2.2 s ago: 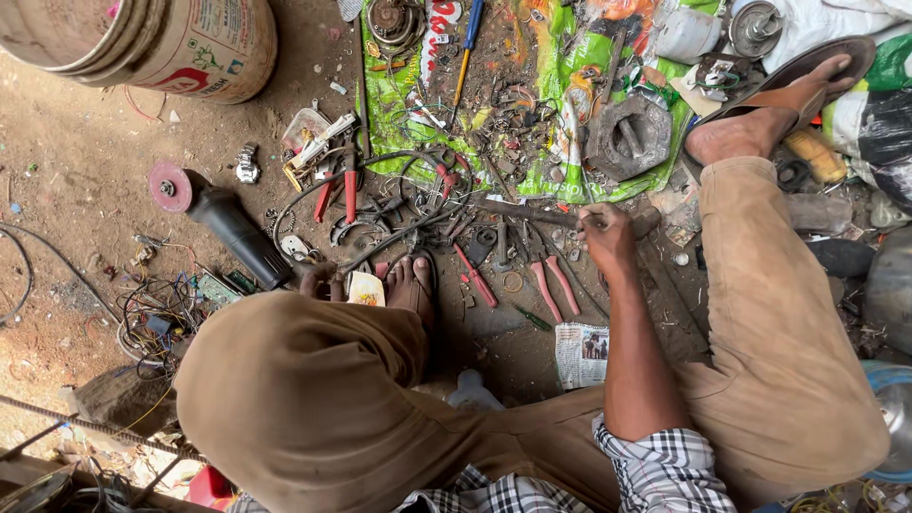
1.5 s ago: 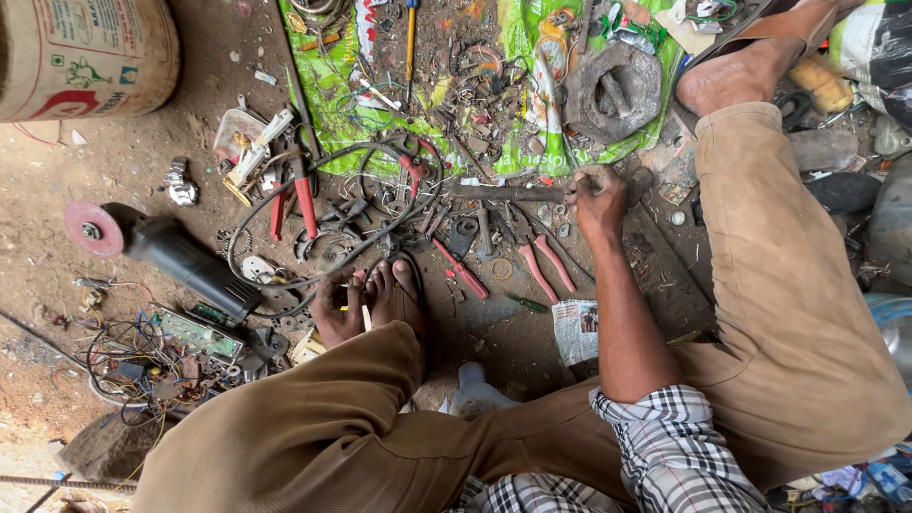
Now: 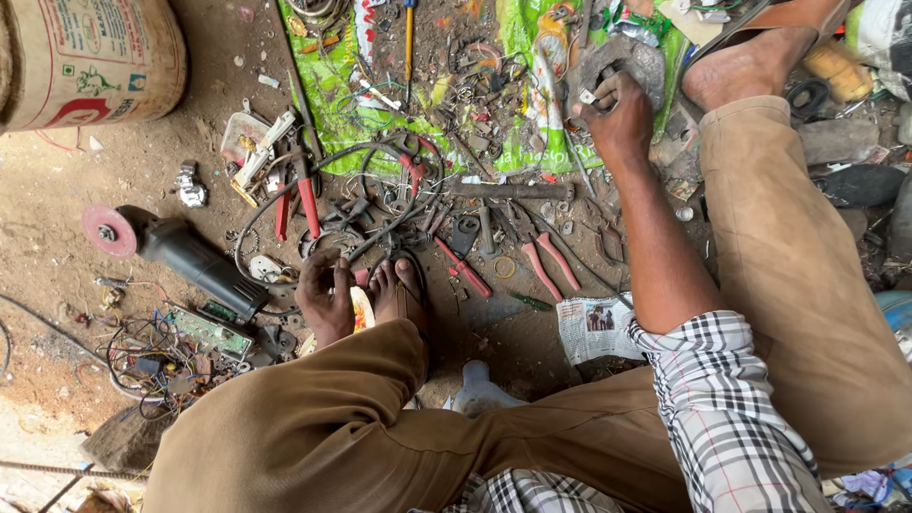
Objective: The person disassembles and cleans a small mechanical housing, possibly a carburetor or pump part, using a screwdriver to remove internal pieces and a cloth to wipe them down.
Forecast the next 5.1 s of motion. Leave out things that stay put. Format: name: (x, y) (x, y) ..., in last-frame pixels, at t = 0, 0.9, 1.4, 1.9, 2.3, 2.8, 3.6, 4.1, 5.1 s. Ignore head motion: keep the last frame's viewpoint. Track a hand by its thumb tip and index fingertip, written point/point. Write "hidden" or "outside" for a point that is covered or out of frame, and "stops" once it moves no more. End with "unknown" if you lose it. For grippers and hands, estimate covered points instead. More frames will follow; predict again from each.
small grey metal housing: hidden hidden (368, 266) (242, 156) (413, 362) (439, 361) (428, 365) (431, 365) (419, 355)
grey-handled screwdriver: (486, 228) (486, 228) (491, 224) (565, 279) (547, 376) (499, 381) (485, 367) (480, 372) (489, 347)
small pale metal piece: (587, 97) (564, 114) stops
left hand: (343, 262)/(337, 252) (390, 250)/(402, 232) (384, 271)/(373, 262) (205, 88)/(225, 98) (365, 325)/(390, 302) (394, 337)/(414, 322) (400, 341)/(390, 327) (405, 352)/(390, 349) (418, 334)/(371, 322)
right hand: (579, 108)/(599, 95) (579, 150)/(585, 146) (482, 236)/(485, 227) (554, 296)/(544, 262) (537, 397)/(530, 358) (491, 395)/(482, 369) (472, 381)/(472, 358) (468, 388)/(465, 366) (474, 364)/(471, 345)

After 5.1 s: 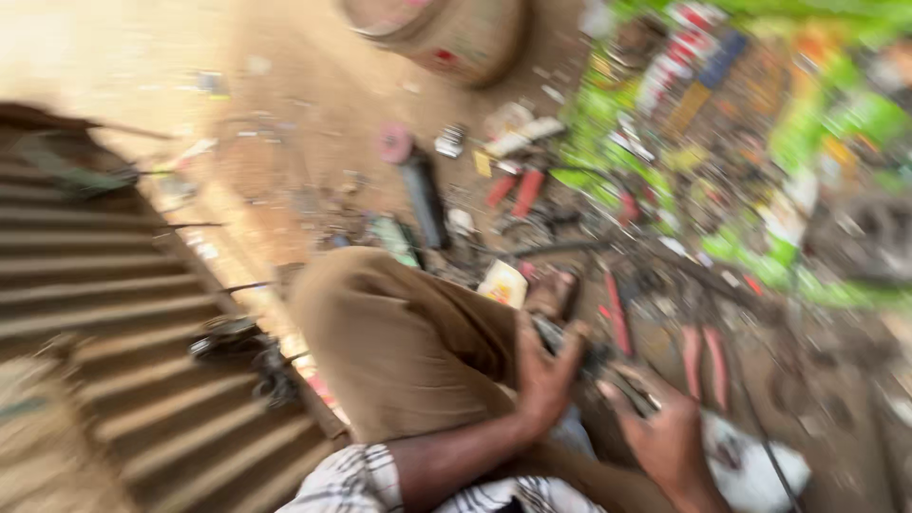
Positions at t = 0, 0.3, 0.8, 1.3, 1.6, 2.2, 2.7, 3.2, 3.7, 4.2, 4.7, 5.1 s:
small grey metal housing: (567, 346) (591, 338) (573, 311) (570, 337) (583, 343) (582, 340) (579, 341) (578, 345) (580, 351) (581, 347) (588, 352) (585, 354)
grey-handled screwdriver: (627, 388) (565, 441) (489, 506) (655, 360) (666, 354) (682, 340) (691, 342) (686, 347) (693, 352) (697, 358) (697, 352) (703, 346)
left hand: (582, 328)/(543, 296) (622, 331)/(597, 331) (559, 278)/(547, 270) (553, 302)/(588, 306) (563, 304)/(581, 272) (567, 297)/(568, 267) (563, 308)/(561, 302) (562, 315)/(560, 312) (562, 315)/(535, 284) (564, 315)/(594, 323) (573, 314)/(583, 325) (576, 315)/(579, 301)
right hand: (610, 389)/(615, 372) (561, 307)/(561, 286) (546, 334)/(541, 304) (624, 393)/(631, 366) (620, 385)/(629, 362) (619, 372)/(623, 359) (611, 372)/(613, 365) (608, 371)/(607, 379) (601, 375)/(600, 394) (629, 396)/(637, 371) (626, 381)/(632, 354) (624, 376)/(629, 361)

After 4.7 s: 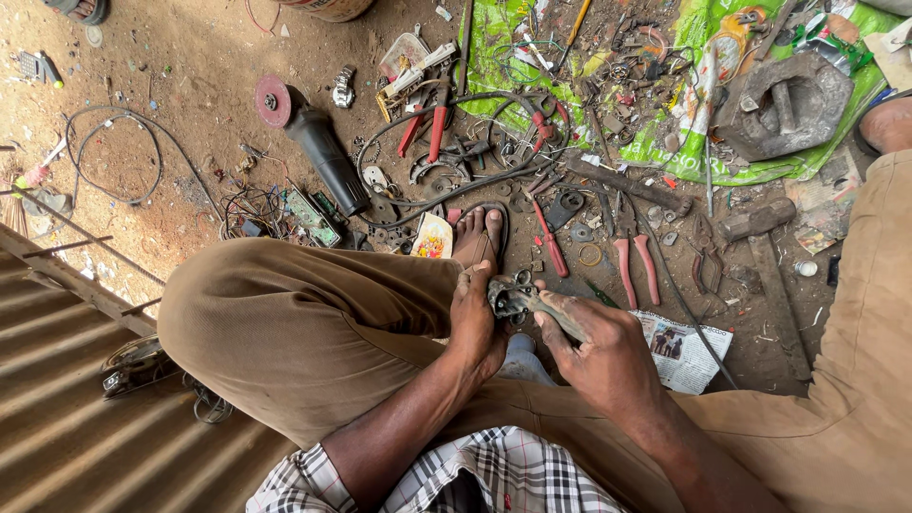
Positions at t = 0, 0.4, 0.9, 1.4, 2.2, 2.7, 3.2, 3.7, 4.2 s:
grey-handled screwdriver: (556, 313) (555, 312) (555, 314) (562, 317) (563, 319) (610, 294) (593, 207) stops
thin green screwdriver: (601, 295) (601, 295) (601, 295) (601, 295) (601, 295) (603, 285) (603, 278) (572, 318) (555, 316)
left hand: (487, 261)/(500, 269) (488, 261)/(492, 245) (485, 271)/(473, 262) (488, 267)/(498, 267) (491, 270)/(502, 268) (473, 255)/(487, 244) (494, 257)/(524, 263) (483, 252)/(496, 247) (480, 257)/(491, 256)
right hand: (542, 321)/(544, 292) (542, 315)/(547, 296) (540, 323)/(540, 298) (551, 331)/(556, 308) (545, 330)/(551, 309) (616, 287)/(610, 274) (604, 281)/(597, 275) (578, 333)/(560, 291) (546, 329)/(542, 304)

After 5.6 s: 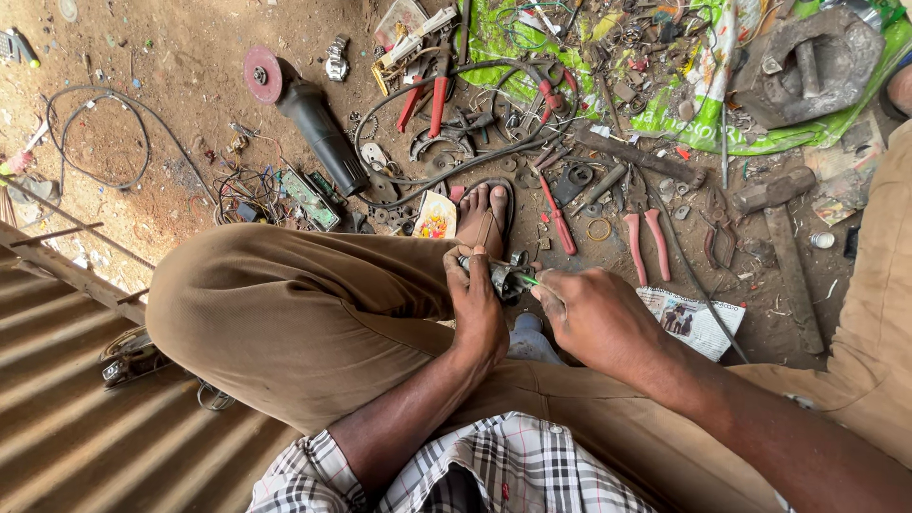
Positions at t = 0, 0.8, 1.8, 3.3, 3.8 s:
thin green screwdriver: (543, 289) (540, 291) (545, 290) (551, 285) (624, 282)
left hand: (473, 257)/(476, 252) (484, 262)/(484, 262) (479, 261)/(480, 258) (492, 249)/(493, 245) (496, 250)/(491, 236)
right hand: (541, 292)/(545, 289) (562, 304)/(558, 286) (563, 303)/(558, 290) (561, 300)/(567, 292) (585, 288)/(578, 280)

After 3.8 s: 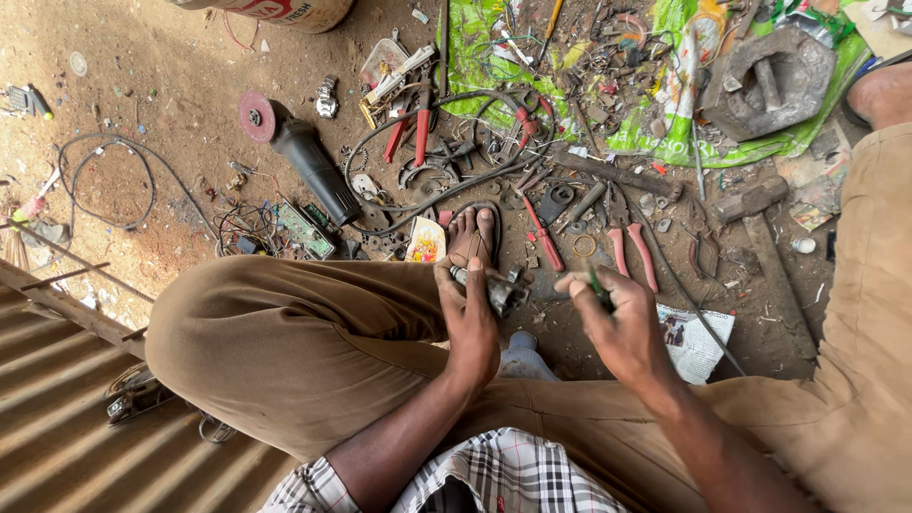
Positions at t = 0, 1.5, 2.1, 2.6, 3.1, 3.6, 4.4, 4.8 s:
small grey metal housing: (497, 292) (483, 269) (489, 301) (504, 322) (528, 332) (532, 330) (517, 311) (493, 301)
thin green screwdriver: (598, 288) outside (550, 321) (488, 344) (511, 327) (491, 342) (525, 338) (594, 295)
left hand: (472, 266)/(469, 253) (431, 224)/(442, 205) (463, 248)/(485, 260) (484, 265)/(504, 288) (509, 290)/(534, 299) (517, 291)/(544, 296) (502, 278)/(502, 291) (472, 269)/(474, 256)
right hand: (562, 297)/(556, 289) outside (572, 317)/(561, 286) (529, 334)/(499, 313) (524, 327)/(520, 311) (529, 334)/(517, 316) (554, 315)/(550, 302) (601, 284)/(584, 258)

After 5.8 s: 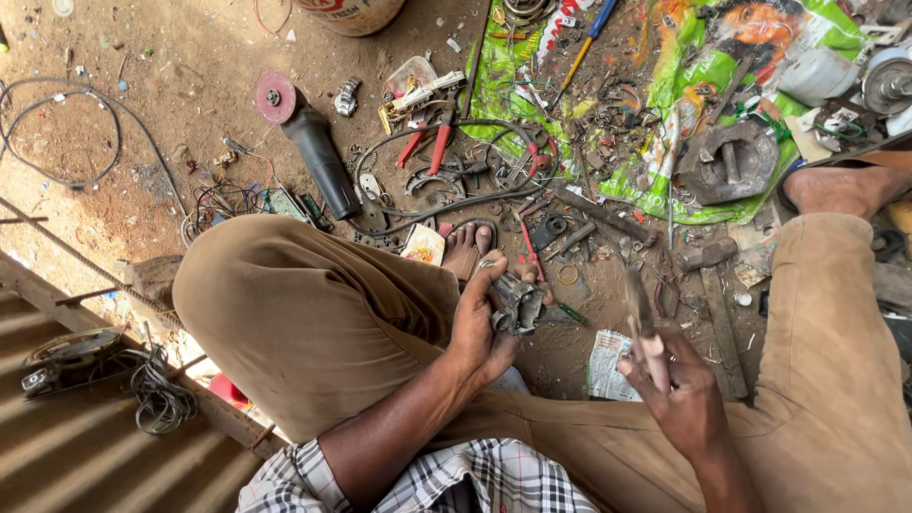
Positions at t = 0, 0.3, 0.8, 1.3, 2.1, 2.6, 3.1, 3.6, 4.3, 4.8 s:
small grey metal housing: (513, 301) (503, 298) (501, 300) (506, 304) (505, 303) (511, 308) (505, 299) (496, 293) (489, 303) (534, 352)
pink-handled pliers: (646, 331) (602, 360) (591, 358) (572, 372) (569, 364) (567, 371) (559, 370) (567, 368) (620, 298) (627, 295)
left hand: (499, 261)/(515, 266) (492, 265)/(495, 258) (488, 270)/(478, 258) (512, 268)/(489, 269) (503, 249)/(521, 267) (515, 258)/(521, 289) (516, 260)/(515, 283) (497, 252)/(506, 277) (458, 264)/(472, 262) (524, 308)/(536, 315)
right hand: (625, 367)/(631, 352) (629, 408)/(602, 371) (617, 407)/(587, 364) (573, 410)/(559, 375) (554, 387)/(553, 380) (545, 402)/(544, 405) (544, 398)/(544, 409) (553, 399)/(558, 407) (607, 334)/(602, 316) (592, 335)/(596, 312)

